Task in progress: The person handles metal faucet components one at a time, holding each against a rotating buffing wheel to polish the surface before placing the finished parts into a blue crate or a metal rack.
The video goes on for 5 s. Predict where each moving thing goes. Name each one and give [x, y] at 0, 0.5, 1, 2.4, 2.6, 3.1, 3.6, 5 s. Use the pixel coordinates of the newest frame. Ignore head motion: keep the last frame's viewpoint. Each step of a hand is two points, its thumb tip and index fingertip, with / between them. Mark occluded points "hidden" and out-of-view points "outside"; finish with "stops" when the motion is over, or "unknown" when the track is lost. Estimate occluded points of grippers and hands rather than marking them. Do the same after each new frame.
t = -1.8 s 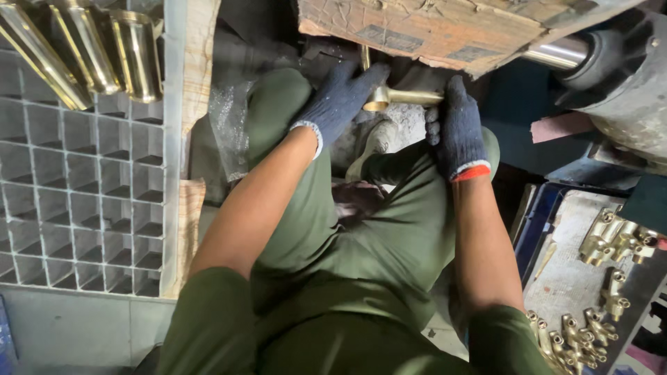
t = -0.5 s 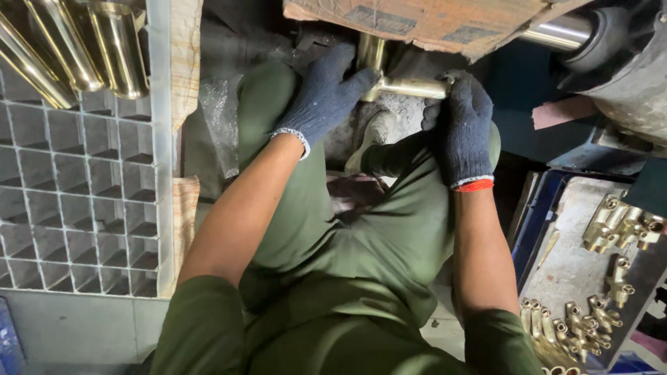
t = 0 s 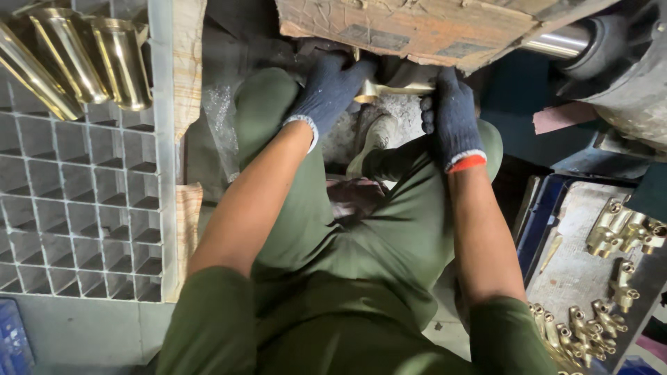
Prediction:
brass faucet body with angled spout: [379, 87] [379, 142] [391, 109] [370, 104] [354, 111] [359, 107] [366, 112] [376, 112]
left hand: [368, 65]/[362, 81] [367, 154]/[363, 118] [373, 117]/[378, 79] [362, 119]/[348, 99] [347, 118]/[341, 85] [354, 98]/[336, 103] [361, 87]/[341, 98] [352, 82]/[356, 85]
right hand: [449, 64]/[429, 85] [445, 156]/[437, 140] [449, 115]/[447, 103] [435, 110]/[429, 106] [419, 108]/[410, 107] [431, 105]/[417, 116] [445, 106]/[428, 121] [455, 100]/[431, 125]

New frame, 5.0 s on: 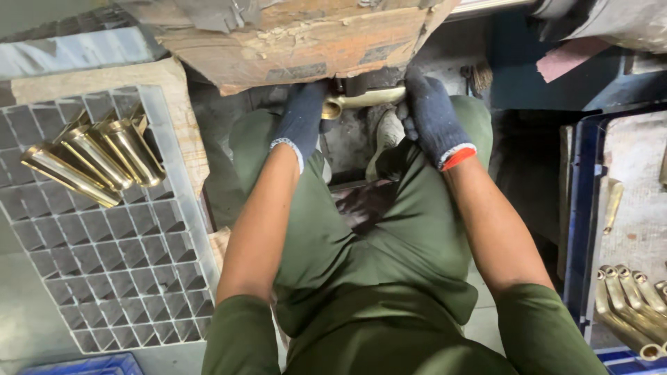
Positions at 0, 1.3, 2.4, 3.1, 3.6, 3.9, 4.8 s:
brass faucet body with angled spout: [344, 101] [329, 114] [324, 107] [349, 175] [352, 129] [328, 118] [325, 107]
left hand: [316, 81]/[323, 83] [333, 131]/[312, 97] [310, 93]/[310, 93] [335, 188]/[341, 164] [343, 149]/[333, 115] [339, 134]/[316, 103] [302, 90]/[316, 92]
right hand: [412, 67]/[398, 97] [387, 84]/[381, 89] [383, 83]/[374, 105] [400, 119]/[395, 119] [385, 80]/[383, 87] [387, 82]/[383, 97] [389, 79]/[380, 104]

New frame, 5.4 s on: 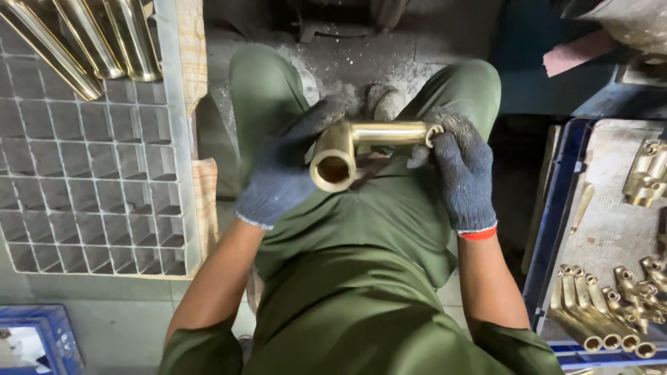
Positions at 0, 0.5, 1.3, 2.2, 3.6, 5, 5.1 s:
brass faucet body with angled spout: [349, 141] [381, 40] [360, 40] [354, 37] [352, 44] [375, 210] [377, 211]
left hand: [351, 167]/[339, 116] [361, 51]/[354, 7] [349, 63]/[341, 13] [350, 39]/[330, 35] [339, 12]/[335, 4] [358, 237]/[367, 216] [361, 239]/[370, 219]
right hand: [440, 134]/[431, 118] [448, 40]/[440, 31] [428, 41]/[424, 43] [436, 29]/[420, 32] [436, 20]/[420, 37] [461, 132]/[439, 121] [463, 133]/[442, 119]

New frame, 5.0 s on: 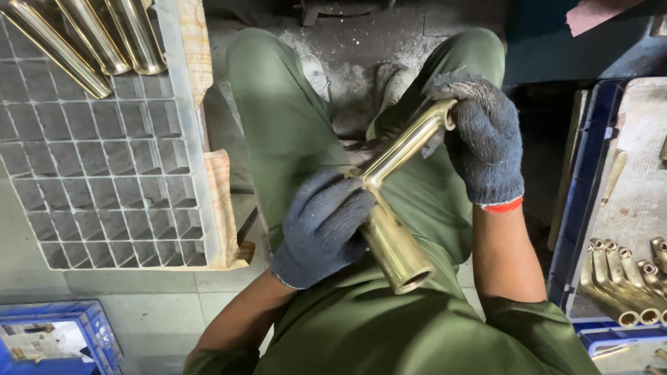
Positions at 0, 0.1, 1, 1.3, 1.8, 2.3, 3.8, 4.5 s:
brass faucet body with angled spout: [377, 196] [380, 197] [377, 188] [366, 169] [368, 87] [384, 19] [377, 73] [371, 43]
left hand: [363, 226]/[369, 203] [366, 228]/[372, 205] [374, 216]/[362, 173] [365, 196]/[349, 152] [352, 107]/[349, 74] [363, 13]/[353, 2] [334, 67]/[347, 72] [327, 27]/[340, 29]
right hand: [460, 108]/[437, 99] [464, 109]/[441, 96] [461, 111]/[441, 101] [480, 130]/[460, 112] [468, 94]/[456, 84] outside [396, 5]/[382, 8] [371, 47]/[374, 38]

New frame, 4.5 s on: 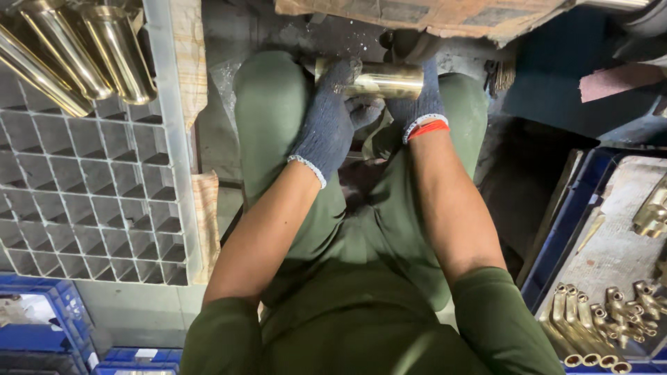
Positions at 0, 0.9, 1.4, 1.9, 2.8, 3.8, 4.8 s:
brass faucet body with angled spout: [384, 79] [366, 193] [383, 198] [376, 181] [386, 48] [374, 49] [403, 124]
left hand: [347, 67]/[359, 67] [348, 230]/[335, 189] [371, 244]/[352, 192] [350, 218]/[350, 167] [350, 75]/[358, 49] [379, 84]/[361, 56] [376, 124]/[386, 108]
right hand: [380, 77]/[384, 68] [385, 218]/[377, 196] [410, 222]/[383, 186] [393, 193]/[381, 157] [391, 63]/[388, 45] [392, 64]/[381, 66] [406, 167]/[418, 119]

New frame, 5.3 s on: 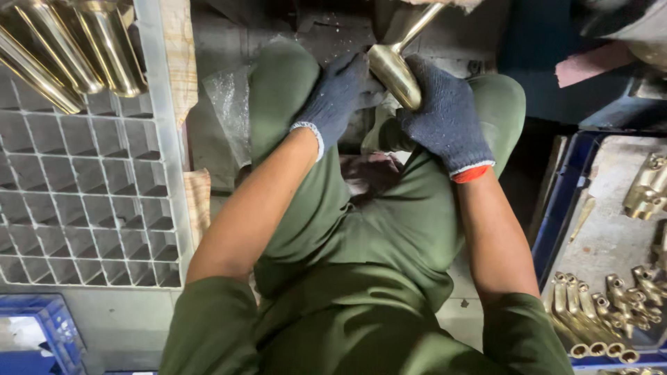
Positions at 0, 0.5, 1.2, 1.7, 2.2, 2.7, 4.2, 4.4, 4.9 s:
brass faucet body with angled spout: [393, 68] [396, 63] [396, 184] [388, 156] [397, 105] [393, 71] [387, 130] [382, 104] [370, 121]
left hand: [375, 72]/[385, 61] [382, 56]/[392, 50] [355, 178]/[373, 159] [386, 76]/[394, 80] [385, 65]/[397, 62] [375, 55]/[379, 59] [387, 94]/[398, 83] [384, 65]/[386, 78] [376, 64]/[374, 73]
right hand: [399, 104]/[405, 56] [399, 90]/[403, 52] [399, 205]/[408, 168] [407, 178]/[396, 145] [424, 137]/[398, 92] [415, 103]/[394, 79] [400, 151]/[395, 121] [396, 130]/[391, 100] [380, 150]/[375, 115]

